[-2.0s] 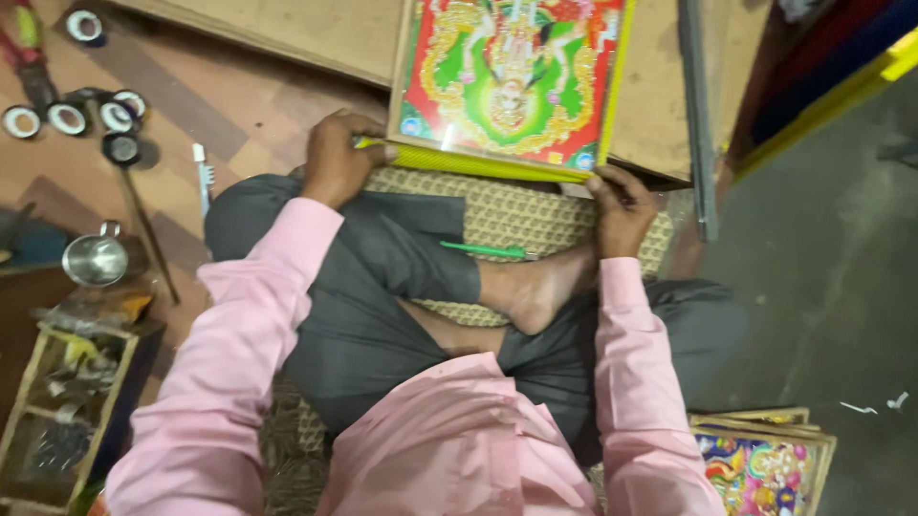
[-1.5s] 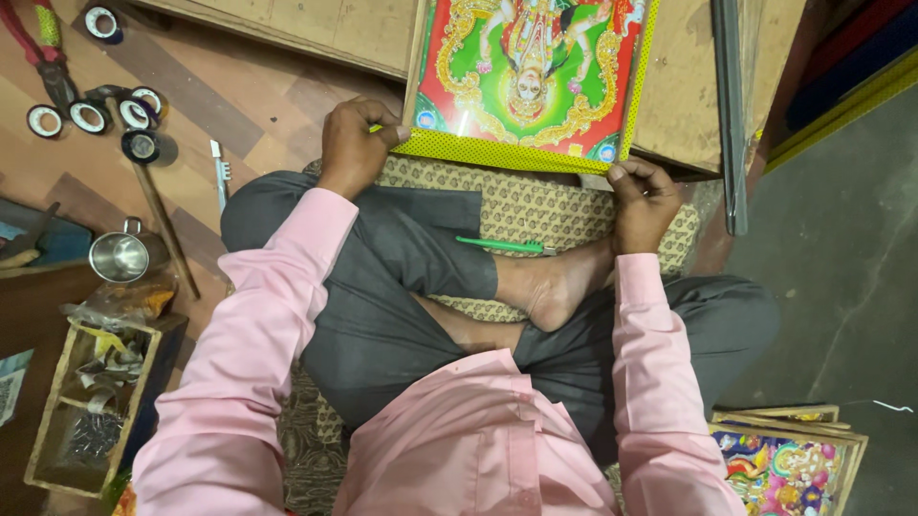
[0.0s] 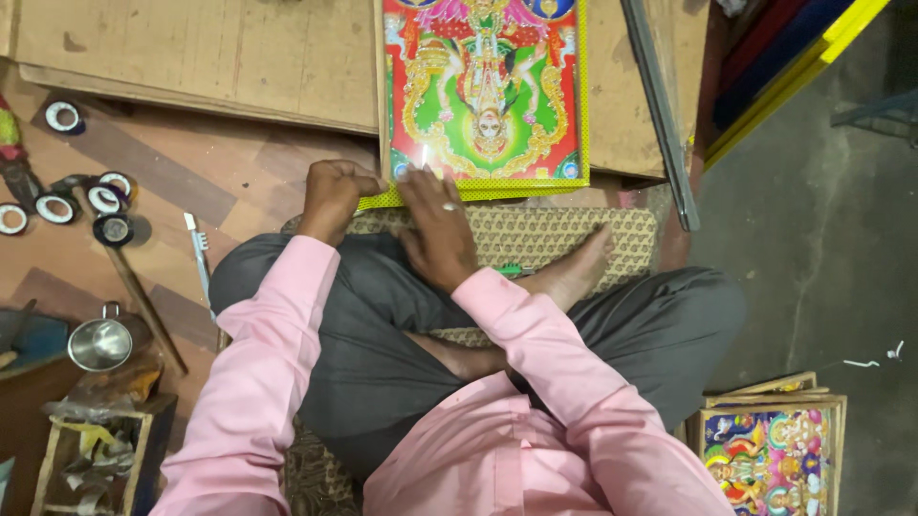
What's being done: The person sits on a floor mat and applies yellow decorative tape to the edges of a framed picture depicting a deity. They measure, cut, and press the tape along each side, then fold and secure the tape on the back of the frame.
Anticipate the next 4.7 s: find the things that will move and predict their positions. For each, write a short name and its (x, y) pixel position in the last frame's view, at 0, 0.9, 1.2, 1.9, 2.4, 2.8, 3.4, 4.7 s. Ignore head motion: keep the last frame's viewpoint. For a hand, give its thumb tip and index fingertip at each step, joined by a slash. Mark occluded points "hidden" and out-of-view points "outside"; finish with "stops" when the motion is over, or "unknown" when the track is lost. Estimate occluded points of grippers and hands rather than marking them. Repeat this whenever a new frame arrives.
framed deity picture: (483, 83) (537, 85) (587, 105) (555, 117) (554, 154) (561, 160) (582, 145) (596, 139)
yellow dotted tape roll: (356, 204) (464, 260) (538, 281) (838, 255) hidden hidden hidden (794, 128)
left hand: (377, 185)/(376, 185) (478, 237)/(476, 232) (449, 131)/(412, 102) (476, 161)/(480, 163) (589, 210)/(592, 174) (630, 121)/(614, 107) (626, 84)/(617, 84) (653, 69)/(625, 81)
right hand: (409, 223)/(410, 180) (563, 186)/(572, 161) (636, 200)/(655, 156) (698, 188)/(673, 140) (607, 160)/(587, 116) (617, 159)/(621, 115) (724, 118)/(716, 117) (757, 128)/(767, 114)

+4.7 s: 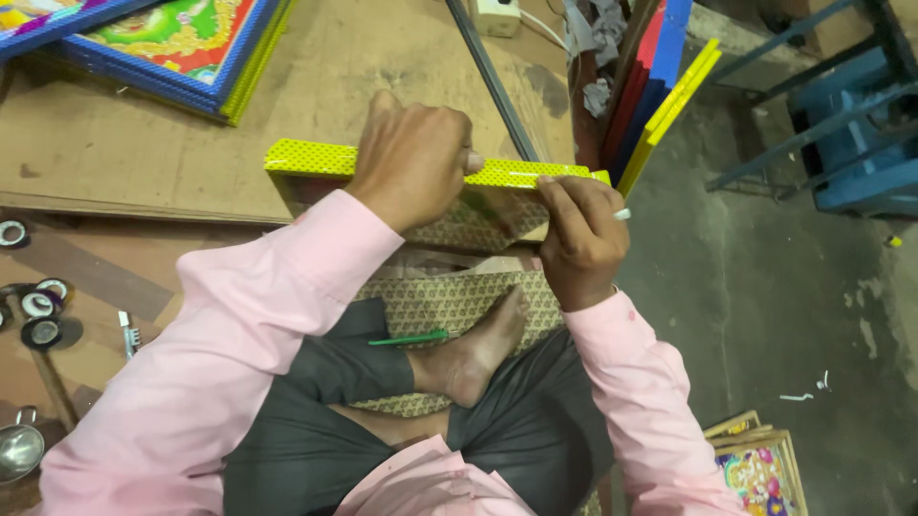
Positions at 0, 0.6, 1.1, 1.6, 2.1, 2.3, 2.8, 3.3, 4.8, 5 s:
framed deity picture: (438, 208) (414, 202) (401, 202) (414, 200) (412, 208) (412, 209) (409, 219) (438, 217) (417, 251) (414, 251)
left hand: (472, 156)/(454, 166) (323, 121)/(305, 128) (314, 137)/(309, 145) (305, 147)/(303, 154) (287, 148)/(286, 147) (267, 154)/(264, 148) (249, 172)/(251, 173) (279, 170)/(277, 175) (291, 218)/(293, 227) (293, 222)/(293, 229)
right hand: (549, 190)/(544, 179) (466, 183)/(468, 171) (440, 181)/(443, 164) (352, 187)/(324, 158) (539, 191)/(540, 182) (624, 189)/(623, 179) (566, 208)/(569, 209) (605, 194)/(606, 186) (436, 297)/(450, 251) (433, 290)/(440, 249)

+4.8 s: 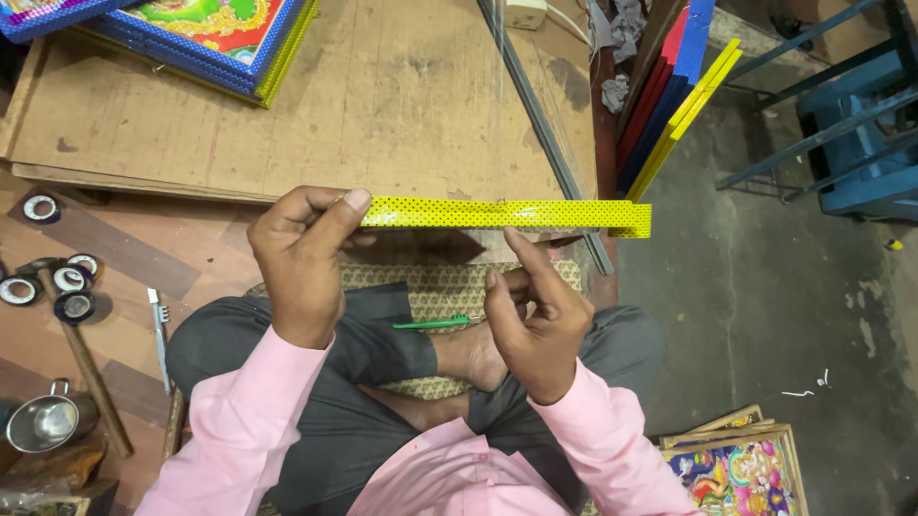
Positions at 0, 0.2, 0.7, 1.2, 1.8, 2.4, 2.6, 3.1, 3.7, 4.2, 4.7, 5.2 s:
framed deity picture: (473, 232) (472, 232) (471, 231) (486, 206) (475, 187) (492, 188) (489, 188) (468, 204) (477, 197) (482, 192) (475, 185) (477, 193)
left hand: (355, 195)/(356, 204) (358, 199)/(356, 207) (357, 203)/(355, 208) (355, 154)/(355, 164) (346, 128)/(350, 138) (472, 172)/(485, 139) (467, 164)/(484, 146) (373, 179)/(365, 154) (373, 160)/(351, 132) (485, 161)/(472, 138) (472, 150)/(497, 111) (472, 147)/(488, 94)
right hand: (491, 276)/(509, 232) (489, 270)/(499, 230) (677, 207)/(698, 175) (568, 204)/(574, 204) (541, 179)/(538, 158) (521, 172)/(528, 145) (518, 175)/(519, 148) (500, 186)/(509, 158) (598, 183)/(604, 152) (488, 243)/(520, 236) (442, 237)/(460, 221) (486, 193)/(492, 183)

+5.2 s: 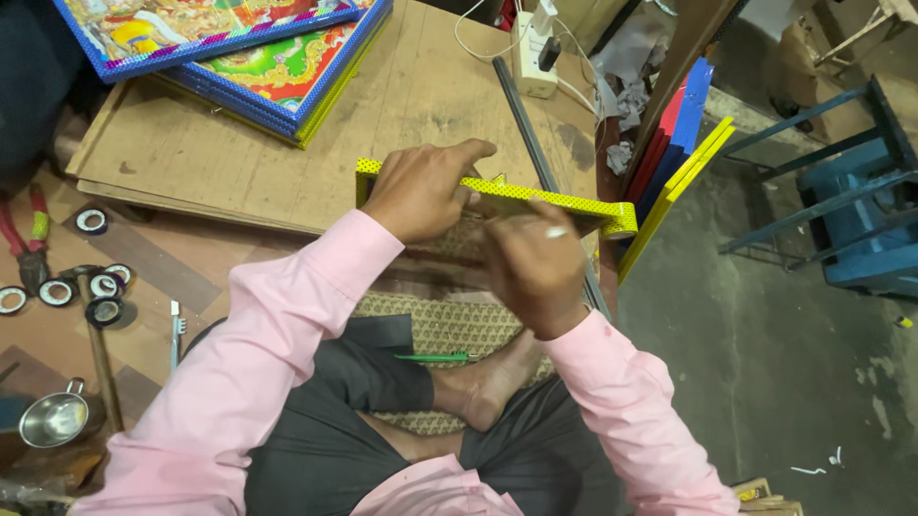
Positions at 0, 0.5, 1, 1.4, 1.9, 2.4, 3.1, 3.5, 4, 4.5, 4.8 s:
framed deity picture: (476, 232) (473, 242) (466, 248) (477, 250) (480, 245) (467, 236) (518, 193) (439, 246) (412, 232) (419, 218) (425, 214)
yellow dotted tape roll: (621, 221) (621, 221) (621, 221) (621, 221) hidden hidden (724, 270) (559, 352) (511, 334) (520, 317) (520, 317)
left hand: (474, 192)/(490, 149) (494, 182)/(483, 180) (492, 191)/(480, 194) (488, 209)/(493, 188) (485, 225)/(483, 202) (373, 209)/(363, 189) (348, 268)/(327, 249) (331, 220)/(314, 178) (328, 192)/(307, 154) (350, 302)/(318, 246) (357, 294)/(328, 245)
right hand: (483, 232)/(488, 223) (501, 212)/(522, 177) (498, 220)/(508, 196) (497, 225)/(504, 197) (582, 243)/(587, 219) (595, 237)/(594, 215) (722, 220)/(715, 218) (568, 315)/(557, 310) (519, 305)/(507, 302) (555, 300)/(546, 299) (574, 290)/(562, 287)

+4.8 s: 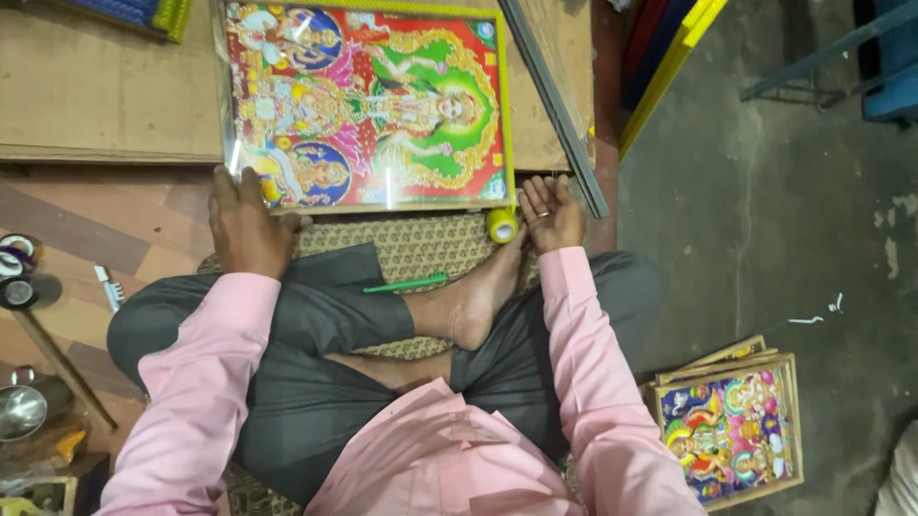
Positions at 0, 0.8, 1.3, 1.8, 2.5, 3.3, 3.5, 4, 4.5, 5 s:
framed deity picture: (366, 107) (379, 100) (387, 103) (390, 109) (372, 127) (385, 122) (387, 124) (386, 126) (376, 123) (373, 114)
yellow dotted tape roll: (502, 225) (505, 209) (501, 213) (210, 233) (207, 222) (209, 214) (211, 213) (210, 219) (208, 220) (216, 217)
left hand: (305, 222)/(250, 169) (518, 243)/(504, 219) (504, 231)/(499, 220) (244, 238)/(202, 230) (231, 213)/(223, 197) (235, 200)/(227, 195) stops
right hand: (563, 176)/(549, 173) (513, 176)/(505, 169) (516, 174)/(509, 165) (520, 177)/(512, 171) (516, 203)/(518, 188) (520, 193)/(525, 185) (520, 193)/(526, 187) (523, 192)/(528, 184) (502, 198)/(512, 174) (298, 230)/(283, 180)

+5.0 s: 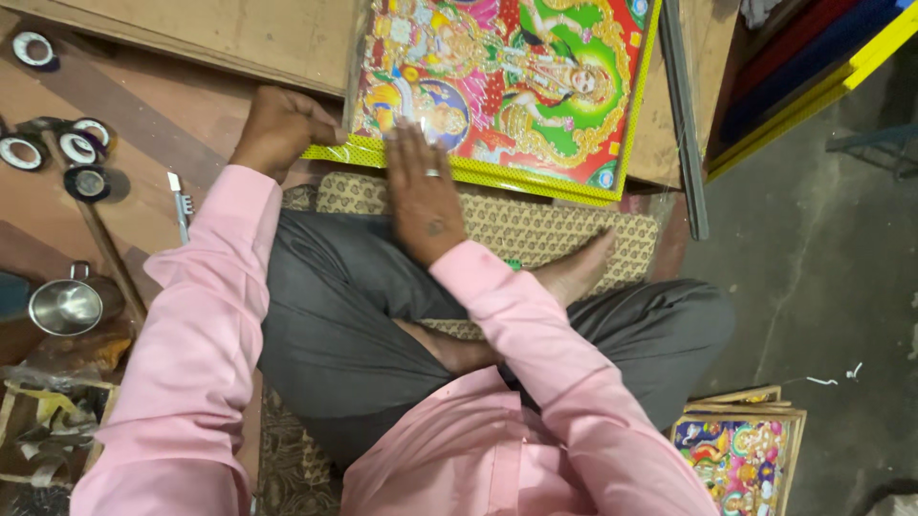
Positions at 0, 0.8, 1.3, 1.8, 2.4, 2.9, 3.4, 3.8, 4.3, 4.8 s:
framed deity picture: (502, 83) (499, 64) (539, 100) (592, 77) (479, 149) (511, 170) (517, 165) (516, 161) (515, 167) (508, 159)
yellow dotted tape roll: (307, 151) (308, 151) (336, 199) (594, 306) (653, 238) (710, 172) stops
left hand: (338, 137)/(332, 131) (337, 137)/(337, 130) (376, 190)/(378, 185) (472, 87)/(423, 32) (496, 189)/(489, 170) (528, 147)/(527, 138) (540, 130)/(522, 128) (537, 122)/(512, 125) (538, 122)/(517, 121) (430, 6)/outside
right hand: (393, 185)/(396, 131) (517, 170)/(491, 160) (532, 168)/(545, 146) (712, 196)/(717, 169) (562, 163)/(537, 134) (545, 162)/(541, 130) (617, 145)/(619, 142) (615, 134)/(616, 133) (563, 183)/(569, 148) (553, 161)/(552, 134)

